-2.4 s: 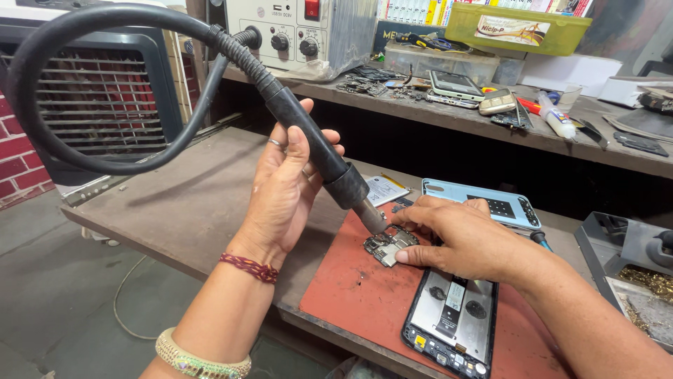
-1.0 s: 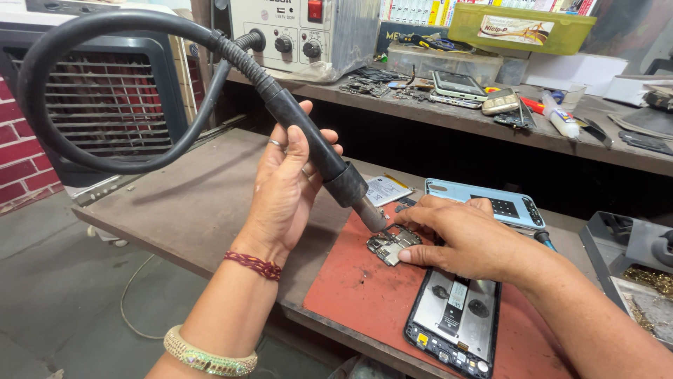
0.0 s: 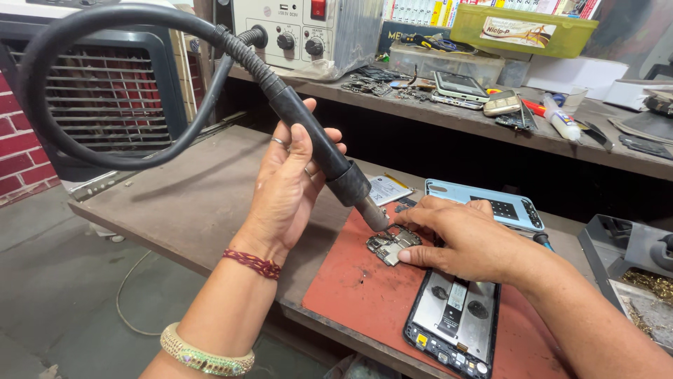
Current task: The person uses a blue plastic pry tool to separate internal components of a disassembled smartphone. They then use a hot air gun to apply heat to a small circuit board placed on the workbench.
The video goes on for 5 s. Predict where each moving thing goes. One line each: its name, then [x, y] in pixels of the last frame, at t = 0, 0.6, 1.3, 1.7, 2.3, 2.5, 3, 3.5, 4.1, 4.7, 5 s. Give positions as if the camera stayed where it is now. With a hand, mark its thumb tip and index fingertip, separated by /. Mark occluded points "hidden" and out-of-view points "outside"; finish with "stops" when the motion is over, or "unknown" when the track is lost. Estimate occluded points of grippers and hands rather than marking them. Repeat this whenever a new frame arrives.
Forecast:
black hot air gun with hose: [316, 139] [316, 139] [315, 138] [316, 138] [323, 139] [322, 139] [318, 137] [308, 137] [306, 136] stops
left hand: [298, 125]/[311, 105] [299, 125]/[311, 104] [298, 125]/[313, 103] [299, 124]/[314, 102] [306, 129]/[319, 105] [306, 127]/[318, 105] [301, 125]/[316, 105] [288, 122]/[304, 100] [286, 122]/[303, 101] [281, 120]/[296, 99] [282, 120]/[297, 100]

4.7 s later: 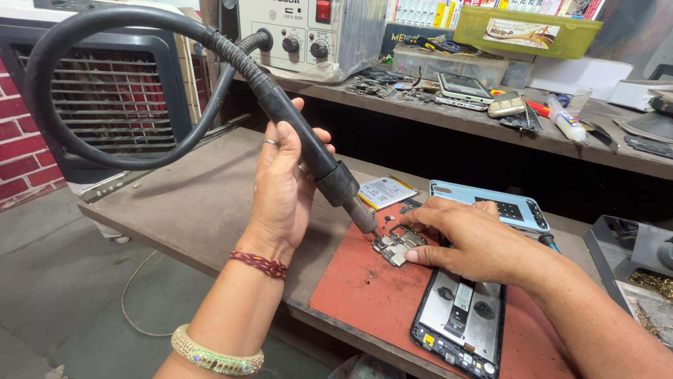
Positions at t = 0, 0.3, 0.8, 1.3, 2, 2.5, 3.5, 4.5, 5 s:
black hot air gun with hose: [304, 138] [304, 139] [305, 138] [310, 137] [301, 138] [296, 137] [300, 136] [307, 135] [317, 136]
left hand: [285, 123]/[300, 102] [285, 123]/[300, 103] [287, 123]/[301, 102] [292, 124]/[307, 101] [278, 122]/[296, 100] [273, 122]/[291, 98] [278, 122]/[295, 99] [286, 120]/[305, 97] [296, 122]/[317, 98]

